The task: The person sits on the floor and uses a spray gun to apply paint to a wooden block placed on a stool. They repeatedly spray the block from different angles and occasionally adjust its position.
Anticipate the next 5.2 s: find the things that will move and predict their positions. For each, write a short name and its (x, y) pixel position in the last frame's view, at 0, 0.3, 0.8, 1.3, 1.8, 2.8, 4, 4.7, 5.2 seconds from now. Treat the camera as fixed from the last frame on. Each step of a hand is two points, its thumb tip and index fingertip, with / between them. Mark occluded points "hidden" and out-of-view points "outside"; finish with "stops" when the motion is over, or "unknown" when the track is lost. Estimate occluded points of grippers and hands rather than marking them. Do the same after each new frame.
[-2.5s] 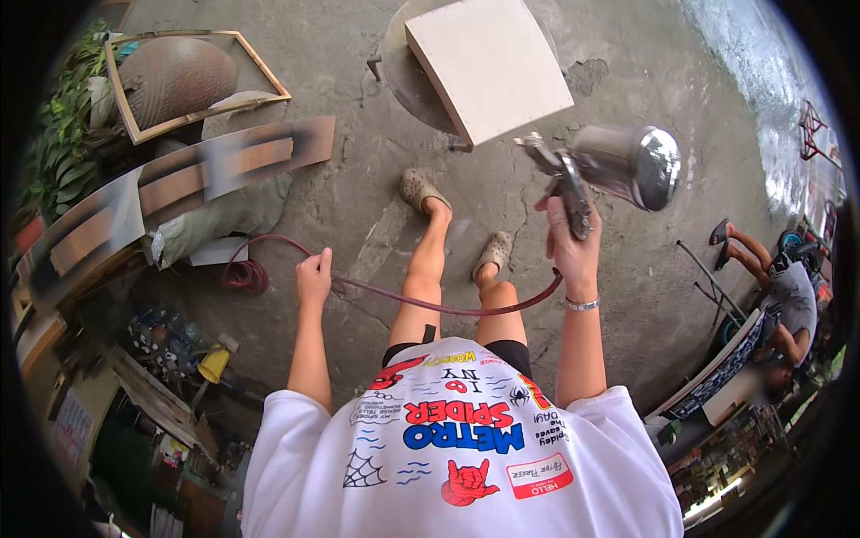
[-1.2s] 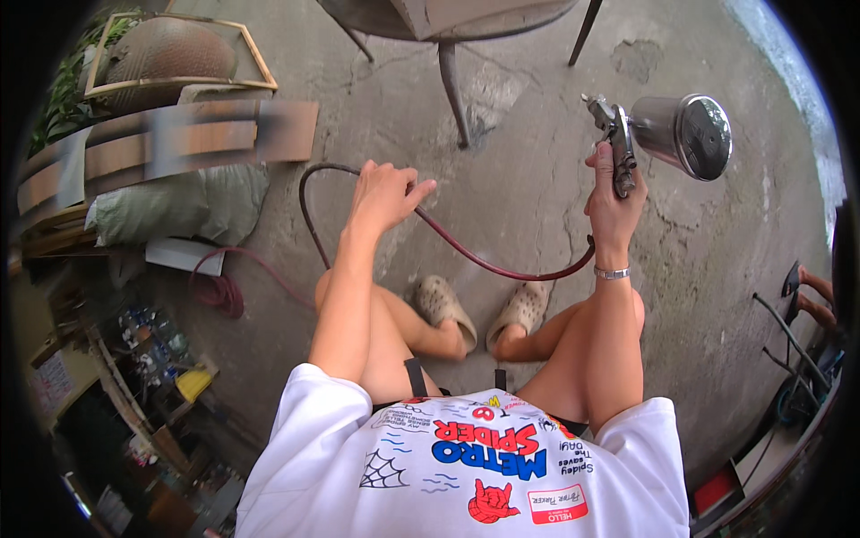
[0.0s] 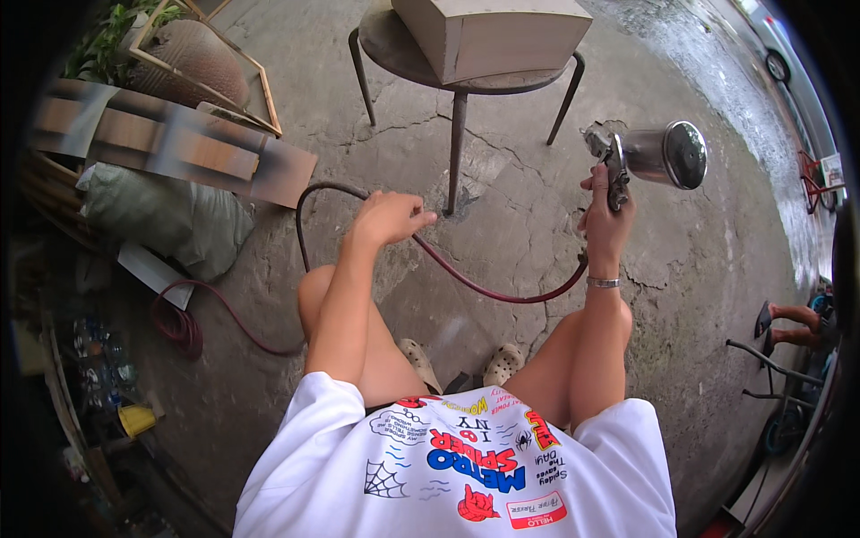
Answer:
metal spray gun with paint cup: (637, 155) (629, 159) (624, 161) (630, 163) (626, 162) (625, 162) (615, 157) stops
red air hose: (473, 286) (472, 296) (471, 299) (470, 300) (468, 305) stops
left hand: (433, 217)/(414, 218) (441, 223)/(422, 224) (437, 230)/(416, 230) (435, 230)/(416, 227) stops
right hand: (599, 165)/(589, 181) (596, 170)/(585, 188) (590, 173)/(580, 191) (598, 172)/(582, 192) (596, 172)/(581, 189) (596, 173)/(579, 189) (584, 173)/(573, 190) (581, 174)/(569, 193) (582, 173)/(570, 201)

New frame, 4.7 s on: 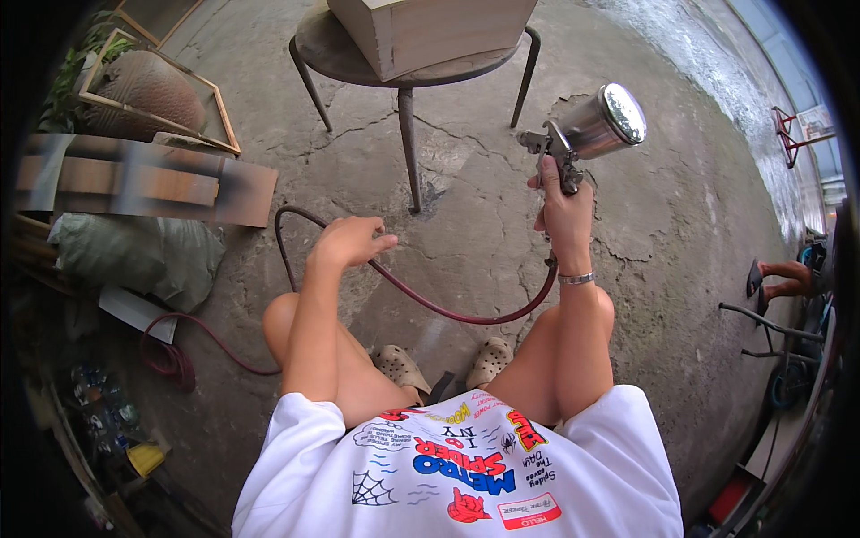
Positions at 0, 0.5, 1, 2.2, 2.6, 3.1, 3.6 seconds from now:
metal spray gun with paint cup: (579, 134) (579, 135) (571, 135) (559, 135) (560, 133) (569, 135) (561, 135)

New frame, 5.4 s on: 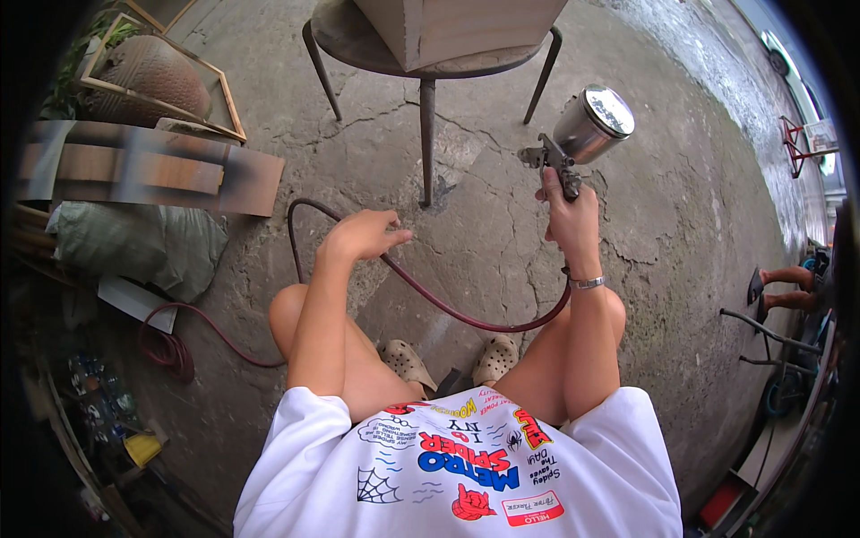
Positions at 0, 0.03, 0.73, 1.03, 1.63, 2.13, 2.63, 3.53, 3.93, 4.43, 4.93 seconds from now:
metal spray gun with paint cup: (572, 137) (572, 138) (572, 133) (567, 133) (557, 138) (562, 145) (561, 146) (555, 148) (554, 148) (554, 149) (560, 153)
left hand: (409, 234)/(391, 225) (408, 234)/(391, 225) (410, 229)/(391, 224) (409, 229)/(393, 222) (405, 230)/(389, 221) (412, 229)/(398, 222) (417, 231)/(399, 224) (417, 229)/(401, 220) (418, 230)/(401, 221) (419, 231)/(400, 224) (416, 238)/(387, 243)
right hand: (546, 168)/(544, 197) (545, 169)/(545, 197) (543, 162)/(546, 193) (538, 165)/(543, 198) (526, 170)/(532, 200) (534, 176)/(540, 208) (535, 180)/(541, 210) (527, 189)/(540, 213) stops

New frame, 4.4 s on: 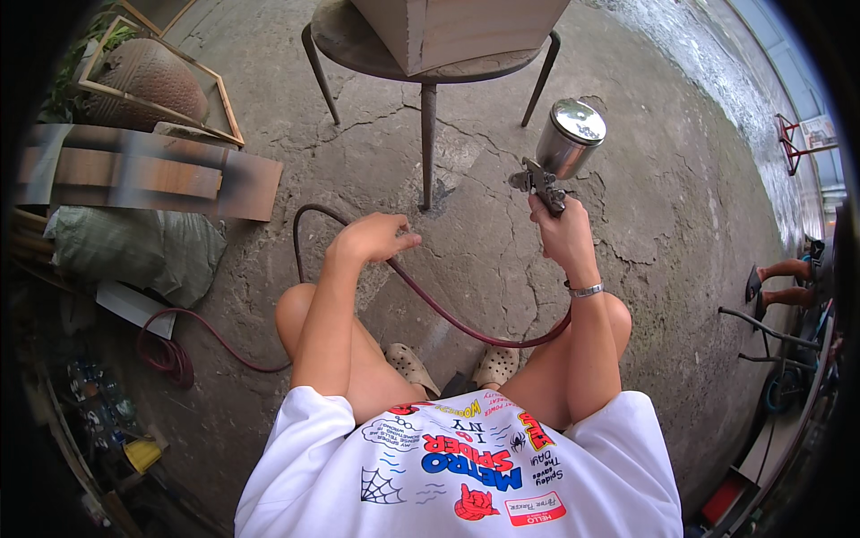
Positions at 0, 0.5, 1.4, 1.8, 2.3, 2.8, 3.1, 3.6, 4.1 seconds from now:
metal spray gun with paint cup: (555, 156) (561, 160) (681, 143) (570, 136) (558, 106) (641, 92) (680, 104) (569, 107) (557, 87)
red air hose: (454, 323) (451, 328) (453, 273) (409, 310) (413, 303) (462, 268) (469, 245) (418, 300) (414, 302)
left hand: (420, 239)/(400, 231) (417, 246)/(388, 252) (364, 183)/(335, 211) (309, 190)/(292, 222) (314, 192)/(298, 225) (361, 195)/(337, 226) (365, 193)/(342, 223) (306, 189)/(298, 222) (299, 194)/(293, 225)
right hand: (530, 198)/(541, 220) (530, 194)/(533, 206) (629, 152)/(615, 166) (507, 191)/(512, 190) (510, 161)/(513, 173) (599, 109)/(590, 131) (632, 102)/(617, 125) (517, 157)/(517, 168) (503, 145)/(508, 152)

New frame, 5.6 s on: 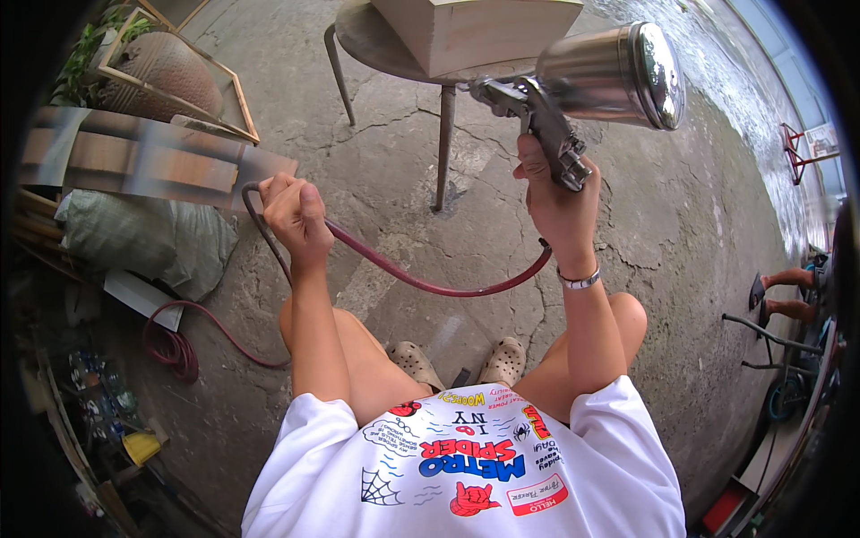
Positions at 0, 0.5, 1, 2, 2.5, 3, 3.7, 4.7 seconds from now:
metal spray gun with paint cup: (567, 91) (593, 71) (659, 70) (566, 79) (622, 63) (679, 60) (606, 48) (642, 41)
red air hose: (427, 286) (435, 274) (476, 242) (424, 280) (448, 264) (486, 231) (438, 274) (453, 258)
left hand: (310, 183)/(313, 215) (318, 184)/(314, 215) (364, 182)/(348, 211) (308, 180)/(318, 209) (328, 180)/(327, 210) (368, 184)/(355, 208) (303, 180)/(319, 207) (313, 180)/(321, 209)
right hand: (514, 142)/(517, 155) (540, 114)/(540, 128) (618, 83)/(607, 113) (512, 136)/(514, 147) (574, 95)/(569, 111) (637, 65)/(629, 83) (554, 86)/(548, 99) (590, 60)/(583, 83)

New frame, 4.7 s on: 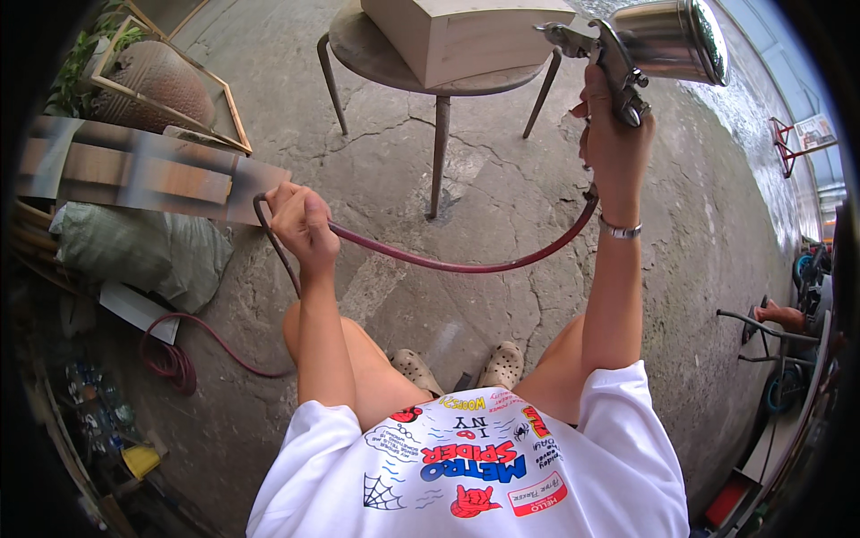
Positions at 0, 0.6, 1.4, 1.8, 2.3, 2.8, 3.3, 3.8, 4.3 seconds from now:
metal spray gun with paint cup: (637, 50) (673, 63) (632, 67) (694, 100) (573, 107) (631, 91) (647, 108) (524, 132) (586, 102)
red air hose: (454, 268) (480, 259) (457, 272) (481, 239) (434, 298) (458, 266) (463, 266) (421, 306) (446, 274)
left hand: (313, 192)/(321, 220) (337, 193)/(337, 219) (319, 191)/(325, 219) (348, 190)/(344, 217) (308, 190)/(320, 216) (336, 186)/(337, 214) (338, 180)/(341, 212) (317, 188)/(326, 214) (335, 187)/(337, 216)
right hand: (586, 70)/(579, 92) (634, 70)/(621, 88) (583, 96)/(574, 108) (652, 88)/(634, 103) (519, 157)/(518, 154) (586, 110)/(577, 124) (606, 116)/(592, 132) (475, 197)/(483, 198) (542, 132)/(541, 149)

